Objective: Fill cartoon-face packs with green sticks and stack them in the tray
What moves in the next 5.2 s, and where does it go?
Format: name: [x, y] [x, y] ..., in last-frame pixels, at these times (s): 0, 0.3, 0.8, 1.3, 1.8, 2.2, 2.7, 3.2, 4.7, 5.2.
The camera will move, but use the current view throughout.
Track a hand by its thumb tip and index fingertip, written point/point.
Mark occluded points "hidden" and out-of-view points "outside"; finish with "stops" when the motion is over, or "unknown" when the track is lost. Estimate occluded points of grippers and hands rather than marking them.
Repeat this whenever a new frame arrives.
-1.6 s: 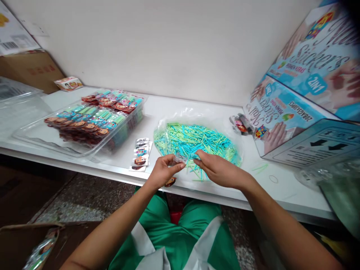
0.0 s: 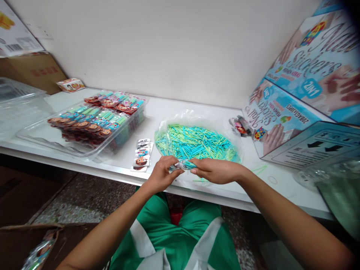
cartoon-face pack: [178, 167] [181, 167] [185, 174] [176, 204] [178, 192] [178, 192] [179, 194] [181, 196] [181, 197] [180, 200]
bunch of blue-green sticks: [188, 164] [189, 168] [189, 171] [186, 170] [183, 165] [183, 165] [184, 166] [185, 167] [187, 170] [187, 173]
left hand: [183, 170]/[182, 170] [184, 172]/[183, 170] [191, 179]/[190, 180] [195, 177]/[193, 184] [187, 170]/[189, 173] [186, 170]/[189, 174] [188, 172]/[190, 177] [189, 173]/[192, 178] [188, 174]/[192, 180] [188, 175]/[193, 181]
right hand: [192, 172]/[192, 173] [192, 175]/[187, 168] [199, 177]/[182, 160] [179, 162]/[176, 155] [189, 157]/[186, 160] [190, 165]/[190, 166] [190, 166]/[186, 163] [192, 167]/[189, 166] [191, 167]/[189, 167] [188, 167]/[187, 169]

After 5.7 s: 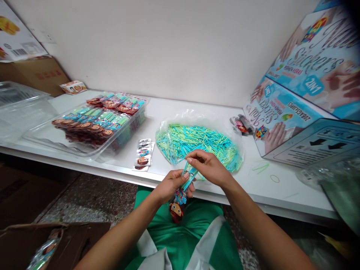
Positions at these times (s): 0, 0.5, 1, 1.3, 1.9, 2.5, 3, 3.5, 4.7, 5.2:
cartoon-face pack: [179, 197] [178, 184] [183, 171] [183, 164] [123, 124] [108, 124] hidden hidden hidden hidden
cartoon-face pack: [144, 153] [144, 153] [144, 153] [144, 153] [144, 153] [144, 153] [144, 153] [153, 158] [176, 182] [177, 176]
bunch of blue-green sticks: [189, 173] [183, 165] [183, 166] [184, 161] [124, 116] hidden hidden hidden hidden hidden
left hand: [189, 174]/[193, 180] [183, 164]/[187, 168] [186, 173]/[187, 159] [186, 174]/[186, 161] [126, 125]/[122, 118] [119, 125]/[118, 121] [143, 149]/[137, 149] [154, 153]/[150, 153] [180, 171]/[180, 172] [181, 165]/[181, 166]
right hand: [189, 160]/[186, 160] [197, 155]/[196, 157] [193, 160]/[190, 161] [197, 155]/[194, 155] [199, 150]/[198, 150] [200, 150]/[193, 148] [198, 159]/[194, 161] [186, 165]/[185, 160] [198, 151]/[196, 151] [202, 141]/[204, 144]

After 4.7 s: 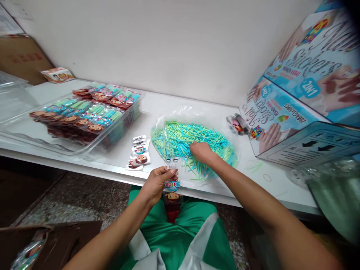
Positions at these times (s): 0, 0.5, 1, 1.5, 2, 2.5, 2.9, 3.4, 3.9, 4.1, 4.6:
cartoon-face pack: [172, 184] [174, 178] [191, 176] [177, 171] [176, 183] [179, 183] [180, 185] [177, 186] [177, 186] [178, 179] [181, 176]
bunch of blue-green sticks: hidden [201, 138] [201, 147] [202, 151] [194, 177] [205, 158] [201, 162] [194, 167] [196, 165] [192, 169] [188, 174]
left hand: [177, 172]/[176, 173] [178, 166]/[179, 167] [190, 165]/[192, 165] [181, 162]/[182, 163] [180, 171]/[179, 170] [183, 170]/[186, 167] [187, 172]/[188, 173] [189, 174]/[187, 174] [189, 177]/[187, 177] [186, 176]/[185, 175] [182, 178]/[185, 174]
right hand: [195, 151]/[193, 150] [199, 141]/[201, 143] [199, 142]/[197, 143] [198, 157]/[199, 162] [203, 180]/[201, 178] [205, 165]/[204, 164] [199, 169]/[199, 170] [196, 177]/[199, 178] [195, 175]/[199, 177] [195, 178]/[198, 179] [195, 181]/[193, 176]

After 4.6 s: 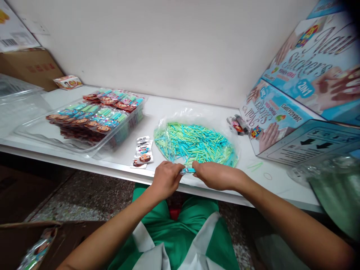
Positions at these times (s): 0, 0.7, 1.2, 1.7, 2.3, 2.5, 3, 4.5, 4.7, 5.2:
cartoon-face pack: [182, 172] [184, 191] [183, 191] [184, 190] [184, 191] [184, 192] [184, 193] [183, 195] [182, 194] [185, 186]
left hand: [183, 174]/[186, 170] [195, 178]/[194, 177] [192, 174]/[192, 175] [191, 172]/[194, 174] [191, 172]/[194, 175] [192, 173]/[193, 177] [191, 173]/[193, 177] [192, 176]/[194, 178] [192, 175]/[193, 178] [195, 176]/[194, 177]
right hand: [195, 176]/[194, 172] [186, 163]/[185, 163] [192, 164]/[193, 168] [195, 166]/[193, 167] [193, 164]/[191, 160] [192, 163]/[190, 164] [193, 165]/[189, 164] [193, 168]/[190, 169] [190, 165]/[188, 168] [191, 158]/[181, 157]

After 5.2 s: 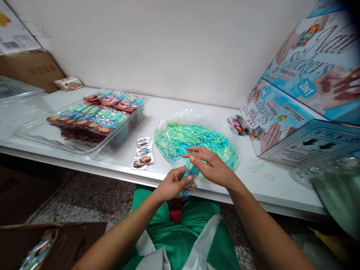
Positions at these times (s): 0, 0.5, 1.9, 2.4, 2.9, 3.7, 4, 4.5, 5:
cartoon-face pack: [186, 187] [181, 177] [153, 147] [87, 118] [89, 125] hidden hidden hidden hidden
cartoon-face pack: [145, 151] [145, 151] [145, 151] [145, 151] [145, 151] [143, 152] [139, 150] [166, 180] [179, 198]
bunch of blue-green sticks: [190, 170] [184, 163] [153, 139] hidden hidden hidden hidden hidden hidden
left hand: [196, 178]/[195, 178] [187, 169]/[189, 166] [153, 148]/[149, 135] [93, 109]/[86, 103] [99, 125]/[102, 122] [144, 146]/[137, 147] [139, 142]/[133, 142] [173, 169]/[171, 168] [184, 188]/[190, 190]
right hand: [191, 159]/[182, 158] [198, 158]/[195, 157] [204, 153]/[203, 154] [206, 153]/[199, 150] [202, 158]/[197, 156] [198, 153]/[196, 146] [202, 154]/[199, 151] [202, 173]/[205, 171] [200, 158]/[200, 153]

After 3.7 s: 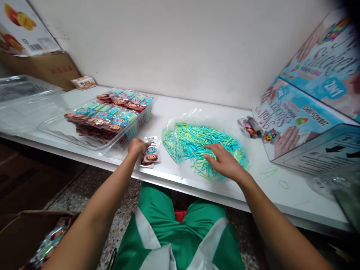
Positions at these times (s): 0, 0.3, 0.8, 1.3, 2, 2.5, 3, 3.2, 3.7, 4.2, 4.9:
cartoon-face pack: [151, 150] [147, 148] [173, 180] [185, 199] [183, 190] [173, 178] [172, 181] [170, 180] [179, 184] [195, 179] [182, 176]
bunch of green sticks: hidden hidden hidden hidden [210, 144] [199, 160] [196, 161] [201, 157] [211, 151] [211, 149] [202, 156]
left hand: [152, 144]/[145, 145] [147, 140]/[142, 140] [180, 169]/[178, 168] [191, 189]/[197, 191] [194, 176]/[189, 174] [177, 163]/[173, 161] [176, 164]/[173, 163] [175, 163]/[171, 161] [185, 166]/[182, 163] [198, 165]/[194, 162] [185, 161]/[187, 162]
right hand: [207, 154]/[204, 147] [211, 155]/[207, 152] [209, 175]/[212, 173] [209, 159]/[208, 154] [212, 148]/[213, 149] [205, 165]/[205, 164] [202, 168]/[201, 166] [205, 162]/[205, 162] [208, 149]/[208, 155] [206, 152]/[203, 158] [192, 180]/[181, 174]

